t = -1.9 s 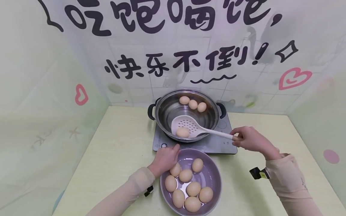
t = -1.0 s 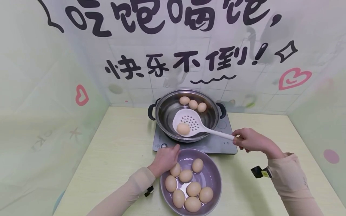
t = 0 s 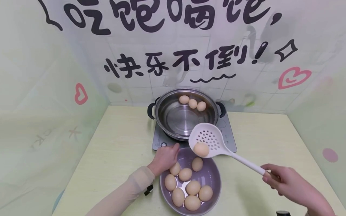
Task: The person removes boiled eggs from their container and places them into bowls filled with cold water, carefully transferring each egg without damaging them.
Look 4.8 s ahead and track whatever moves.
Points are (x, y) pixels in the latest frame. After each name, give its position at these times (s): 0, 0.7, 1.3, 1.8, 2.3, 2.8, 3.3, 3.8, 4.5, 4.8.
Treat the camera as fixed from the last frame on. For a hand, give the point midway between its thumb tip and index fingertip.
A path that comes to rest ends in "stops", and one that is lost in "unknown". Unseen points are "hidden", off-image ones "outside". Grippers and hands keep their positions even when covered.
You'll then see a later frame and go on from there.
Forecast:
white slotted spoon: (223, 149) (228, 169) (227, 165) (225, 124) (220, 104) (219, 104) (221, 110) (220, 118) (209, 125) (206, 125)
brown egg: (201, 149) (206, 175) stops
brown egg: (201, 106) (201, 106) (201, 106) (201, 106) (202, 108) (204, 111) (208, 119) (205, 128) (191, 133) (186, 133)
right hand: (255, 175) (260, 193) (262, 187) (254, 147) (243, 116) (239, 111) (245, 114) (242, 120) (235, 131) (232, 132)

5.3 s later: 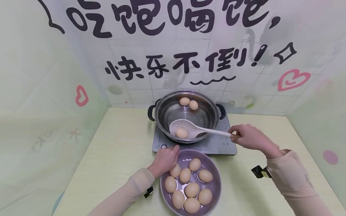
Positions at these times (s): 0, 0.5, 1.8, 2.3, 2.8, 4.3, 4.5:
white slotted spoon: (200, 130) (200, 130) (207, 133) (220, 152) (227, 168) (226, 155) (225, 144)
brown egg: (182, 133) (180, 133) (186, 130) (198, 151) (204, 169) (199, 182) (199, 182)
right hand: (226, 137) (224, 140) (236, 147) (255, 171) (262, 188) (262, 177) (259, 166)

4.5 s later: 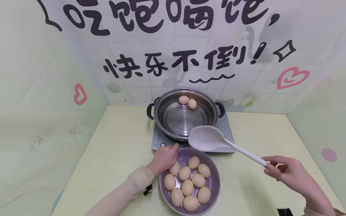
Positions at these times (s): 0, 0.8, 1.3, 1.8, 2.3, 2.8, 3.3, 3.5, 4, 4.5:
white slotted spoon: (224, 142) (216, 96) (213, 99) (209, 103) (208, 110) (210, 120) (208, 126) (206, 126) (203, 126) (201, 128)
brown egg: (192, 104) (192, 104) (192, 105) (191, 110) (194, 116) (197, 129) (192, 133) (190, 133) (187, 133) (183, 133)
right hand: (257, 164) (233, 111) (229, 110) (226, 113) (228, 120) (233, 129) (234, 133) (232, 134) (228, 136) (225, 139)

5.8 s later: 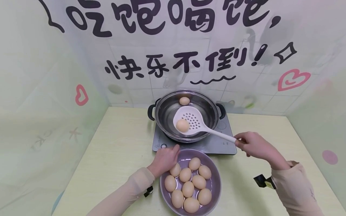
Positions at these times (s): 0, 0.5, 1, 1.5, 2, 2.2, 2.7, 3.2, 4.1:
white slotted spoon: (204, 127) (214, 141) (217, 157) (219, 158) (220, 152) (222, 151) (223, 117) (211, 99) (196, 105)
brown egg: (183, 125) (191, 141) (193, 160) (185, 194) stops
brown egg: (184, 101) (184, 101) (184, 101) (184, 101) (184, 101) (184, 101) (184, 101) (184, 101) (170, 106)
right hand: (229, 142) (242, 160) (247, 176) (250, 177) (253, 173) (256, 171) (246, 139) (227, 116) (209, 117)

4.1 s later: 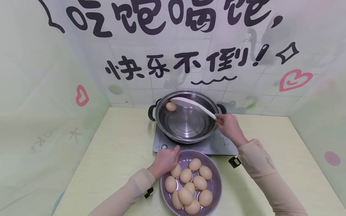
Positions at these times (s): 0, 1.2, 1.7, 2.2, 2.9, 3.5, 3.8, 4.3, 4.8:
white slotted spoon: (197, 105) (188, 125) (193, 130) (194, 131) (197, 130) (205, 130) (211, 136) (217, 146) (214, 149)
brown egg: (171, 107) (173, 132) (179, 133) (180, 132) (182, 131) (188, 130) (192, 135) (198, 148) (201, 179)
right hand: (210, 118) (209, 143) (215, 146) (219, 148) (221, 145) (233, 150) (240, 156) (244, 168) (241, 169)

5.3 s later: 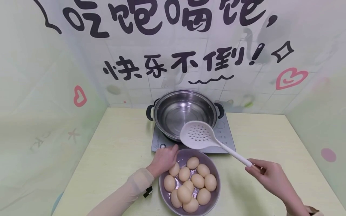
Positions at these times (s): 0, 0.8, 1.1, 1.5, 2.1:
white slotted spoon: (215, 142) (247, 129) (241, 127) (240, 129) (238, 129)
right hand: (241, 166) (249, 152) (243, 148) (240, 149) (239, 152)

